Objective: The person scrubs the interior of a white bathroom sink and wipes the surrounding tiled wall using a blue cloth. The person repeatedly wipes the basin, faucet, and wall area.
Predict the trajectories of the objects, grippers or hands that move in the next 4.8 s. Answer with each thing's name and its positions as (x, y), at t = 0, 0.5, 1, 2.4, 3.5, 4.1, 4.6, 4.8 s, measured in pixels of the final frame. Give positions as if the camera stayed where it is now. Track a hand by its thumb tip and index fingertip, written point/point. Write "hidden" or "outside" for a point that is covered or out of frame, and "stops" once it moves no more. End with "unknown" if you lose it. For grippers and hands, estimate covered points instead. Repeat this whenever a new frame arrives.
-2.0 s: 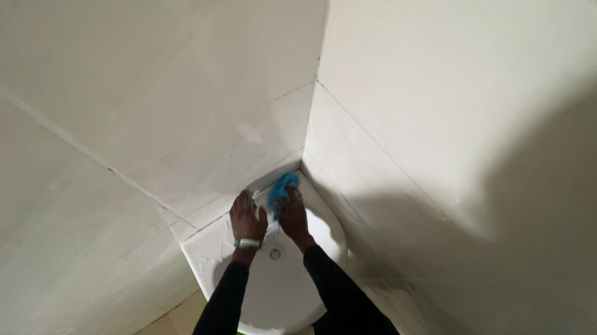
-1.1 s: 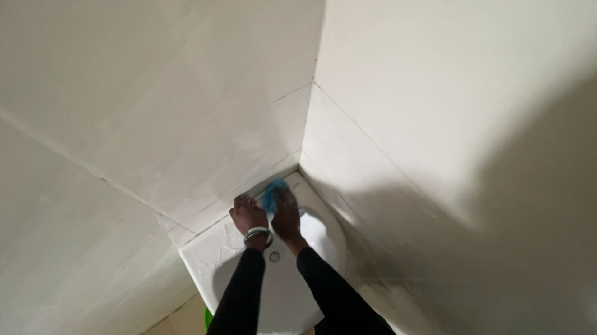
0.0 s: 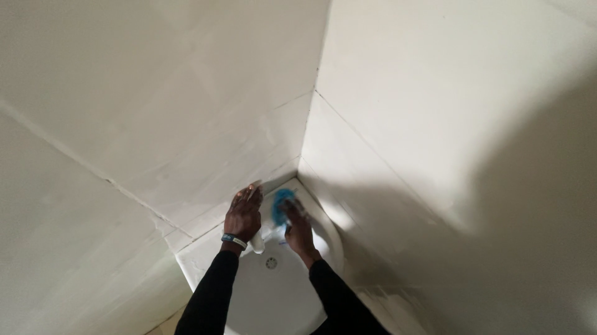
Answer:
blue cloth: (283, 205) (294, 197) (269, 206) (276, 198) (290, 204) (285, 199) (278, 200) (264, 200)
left hand: (253, 209)/(260, 190) (252, 211)/(260, 189) (255, 208)/(259, 189) (253, 209)/(258, 194) (251, 209)/(254, 196) stops
right hand: (290, 222)/(280, 204) (292, 215)/(288, 196) (269, 227)/(264, 207) (281, 217)/(275, 199) (294, 224)/(287, 207) (285, 218)/(283, 198) (279, 223)/(276, 203) (270, 221)/(266, 201)

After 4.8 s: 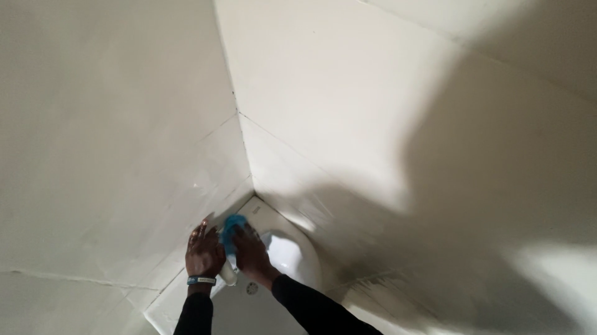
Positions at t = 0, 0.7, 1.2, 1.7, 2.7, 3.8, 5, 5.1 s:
blue cloth: (232, 230) (242, 235) (241, 228) (249, 228) (237, 227) (242, 230) (251, 210) (254, 219)
right hand: (243, 249)/(235, 231) (254, 253)/(237, 238) (251, 246)/(238, 239) (254, 246)/(246, 228) (243, 244)/(233, 229) (241, 251)/(239, 231) (250, 232)/(250, 209) (252, 236)/(252, 215)

